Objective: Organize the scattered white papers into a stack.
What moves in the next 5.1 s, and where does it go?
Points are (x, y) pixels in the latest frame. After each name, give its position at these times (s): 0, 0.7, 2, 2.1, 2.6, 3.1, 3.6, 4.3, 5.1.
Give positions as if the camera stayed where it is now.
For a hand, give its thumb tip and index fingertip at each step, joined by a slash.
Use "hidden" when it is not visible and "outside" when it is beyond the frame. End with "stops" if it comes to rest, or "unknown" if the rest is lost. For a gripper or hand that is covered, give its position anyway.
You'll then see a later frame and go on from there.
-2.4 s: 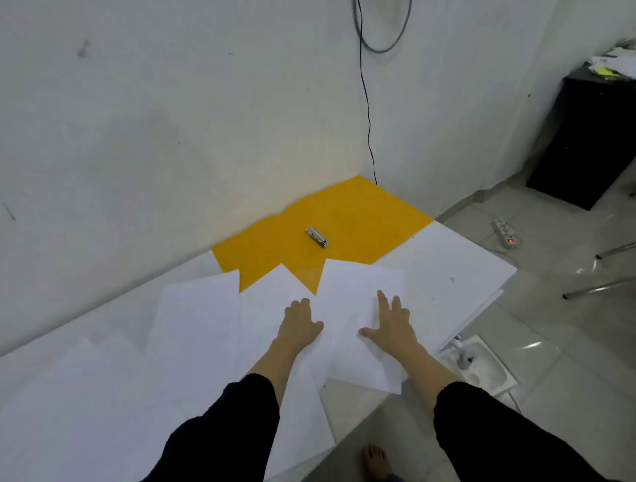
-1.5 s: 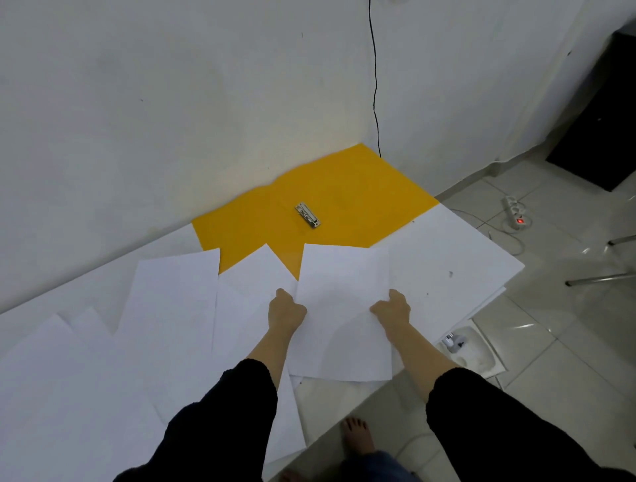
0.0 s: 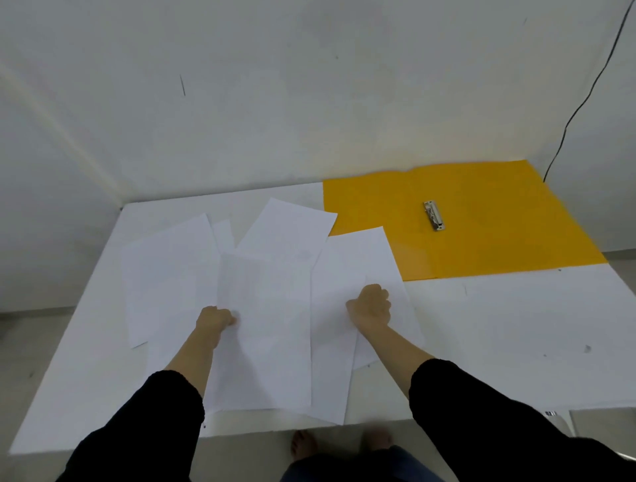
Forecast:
white paper sheets (stack): (262, 333) (258, 332) (270, 314) (267, 314) (295, 316) (291, 304) (257, 230) (243, 221) (240, 247)
white paper sheet: (333, 328) (327, 321) (339, 298) (323, 302) hidden hidden hidden hidden hidden
left hand: (233, 322)/(220, 318) (227, 322)/(216, 317) (253, 294)/(247, 290) (258, 290)/(259, 290) (264, 293)/(251, 286) (256, 292)/(253, 283) (224, 236)/(225, 223) (202, 230)/(197, 208) (212, 253)/(210, 250)
right hand: (355, 304)/(367, 298) (343, 300)/(348, 294) (381, 282)/(388, 279) (364, 285)/(377, 280) (335, 260)/(335, 267) (309, 252)/(323, 255) (294, 230)/(296, 213) (271, 232)/(278, 214) (300, 239)/(302, 239)

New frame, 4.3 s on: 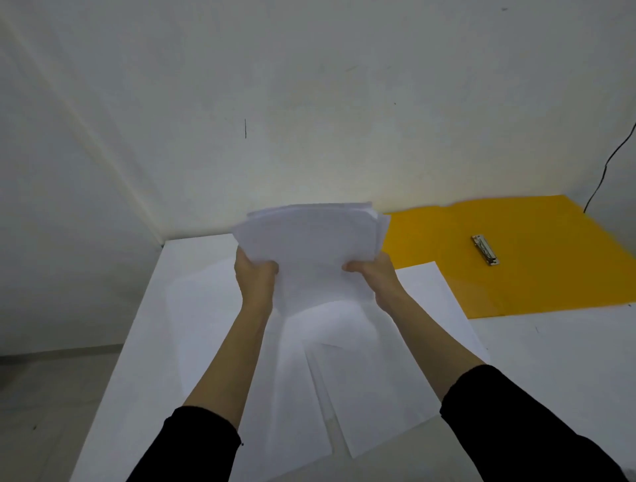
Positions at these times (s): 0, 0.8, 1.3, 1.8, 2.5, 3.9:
white paper sheets (stack): (313, 258) (298, 284) (295, 315) (296, 314) (275, 325) (257, 363)
white paper sheet: (340, 267) (340, 267) (345, 262) (346, 265) (339, 275) (244, 371)
left hand: (274, 268)/(266, 246) (272, 291)/(267, 289) (265, 320)/(255, 317) (264, 320)/(260, 317) (247, 331)/(238, 329) (218, 372)/(223, 370)
right hand: (342, 270)/(348, 251) (358, 276)/(359, 275) (364, 285)/(367, 284) (350, 283)/(353, 281) (357, 277)/(361, 281) (288, 320)/(291, 319)

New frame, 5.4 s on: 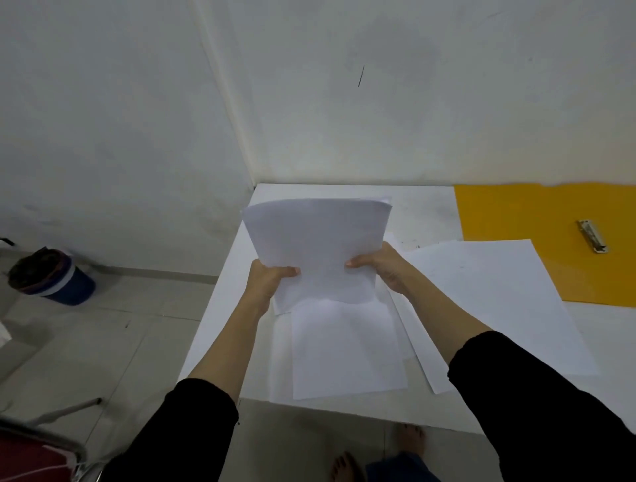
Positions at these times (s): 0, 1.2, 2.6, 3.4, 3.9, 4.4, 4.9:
white paper sheets (stack): (320, 253) (299, 320) (291, 300) (282, 281) (304, 272) (301, 274) (290, 234)
white paper sheet: (346, 348) (357, 324) (372, 271) (357, 253) (312, 272) hidden hidden
left hand: (301, 274)/(293, 255) (274, 327)/(257, 324) (264, 308)/(249, 307) (262, 290)/(258, 286) (261, 284)/(262, 280) (279, 275)/(274, 271) (271, 251)/(270, 250)
right hand: (346, 267)/(343, 246) (385, 314)/(390, 306) (396, 257)/(391, 249) (377, 234)/(376, 230) (333, 247)/(331, 244) (329, 252)/(328, 244) (321, 224)/(324, 219)

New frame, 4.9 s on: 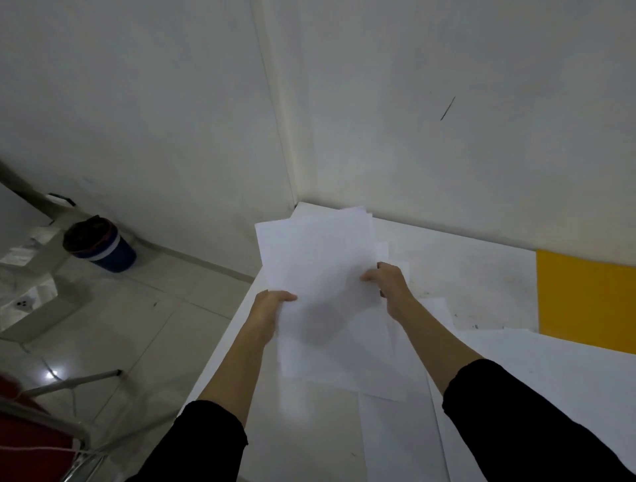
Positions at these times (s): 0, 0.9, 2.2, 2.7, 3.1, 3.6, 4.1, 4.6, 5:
white paper sheets (stack): (323, 283) (324, 254) (302, 325) (304, 325) (280, 326) (280, 335) (311, 339) (306, 334) (305, 336)
white paper sheet: hidden (327, 345) (354, 293) (363, 293) (379, 281) (340, 299) (318, 334) hidden hidden
white paper sheet: hidden hidden hidden hidden (327, 275) (327, 275) (327, 275) (327, 275) (343, 283)
left hand: (297, 301)/(296, 296) (304, 275)/(299, 264) (270, 333)/(266, 329) (272, 331)/(266, 327) (246, 334)/(246, 328) (266, 341)/(270, 333) (263, 328)/(276, 329) (278, 339)/(277, 333) (275, 340)/(274, 333)
right hand: (361, 278)/(366, 274) (355, 276)/(353, 263) (370, 307)/(377, 301) (380, 307)/(371, 294) (425, 292)/(416, 289) (381, 306)/(388, 302) (353, 323)/(351, 320) (355, 306)/(359, 306) (369, 306)/(381, 300)

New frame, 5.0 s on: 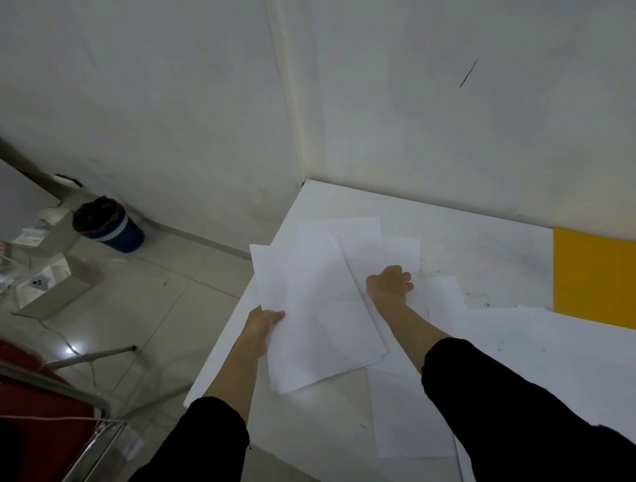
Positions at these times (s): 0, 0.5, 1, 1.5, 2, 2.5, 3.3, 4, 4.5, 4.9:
white paper sheets (stack): (314, 313) (315, 311) (296, 315) (295, 315) (325, 337) (330, 321) (328, 323) (324, 327) (318, 329) (356, 331)
white paper sheet: (360, 253) (367, 266) (407, 280) (405, 282) (338, 297) hidden hidden hidden hidden hidden
white paper sheet: (399, 273) (399, 273) (399, 273) (399, 273) (399, 273) (399, 273) (391, 284) (429, 285) (442, 331) (379, 350)
left hand: (285, 317)/(283, 310) (285, 315)/(282, 310) (268, 319)/(266, 314) (275, 320)/(274, 313) (299, 311)/(306, 316) (308, 321)/(303, 317) (304, 327)/(300, 320) (296, 334)/(291, 325) (303, 334)/(299, 319) (325, 327)/(335, 321)
right hand: (379, 284)/(390, 278) (377, 280)/(375, 283) (424, 281)/(429, 279) (416, 276)/(418, 274) (362, 277)/(361, 276) (358, 298)/(370, 296) (406, 293)/(425, 292) (451, 279)/(447, 266) (473, 307)/(471, 294) (434, 315)/(432, 313)

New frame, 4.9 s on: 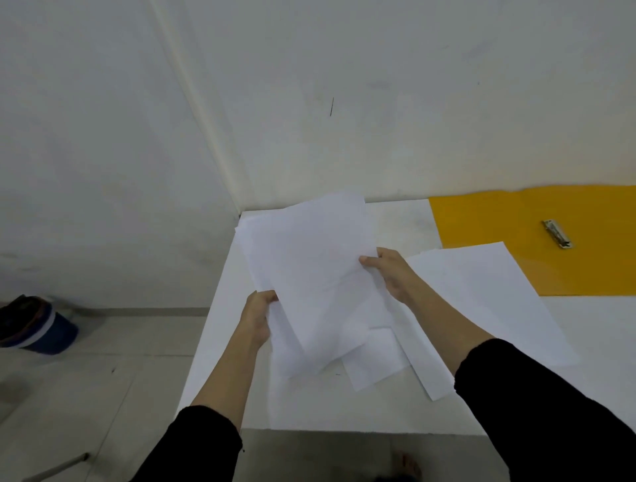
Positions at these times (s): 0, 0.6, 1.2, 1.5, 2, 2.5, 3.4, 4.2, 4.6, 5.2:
white paper sheets (stack): (308, 293) (324, 277) (327, 271) (332, 272) (343, 280) (347, 271) (358, 281) (390, 324) (394, 321) (430, 305)
white paper sheet: (442, 323) (442, 323) (442, 323) (442, 323) (442, 323) (442, 323) (442, 323) (468, 318) (466, 317) (510, 306)
left hand: (284, 298)/(290, 290) (293, 292)/(304, 288) (298, 268)/(299, 264) (310, 294)/(304, 276) (315, 301)/(312, 280) (324, 285)/(314, 273) (337, 282)/(332, 271) (365, 329)/(360, 317) (366, 327)/(364, 314) (408, 310)/(390, 300)
right hand: (358, 260)/(356, 260) (355, 268)/(353, 258) (363, 267)/(372, 246) (371, 271)/(362, 251) (375, 291)/(368, 268) (378, 286)/(376, 268) (389, 288)/(388, 279) (466, 313)/(488, 295) (466, 303)/(476, 293) (537, 307)/(548, 301)

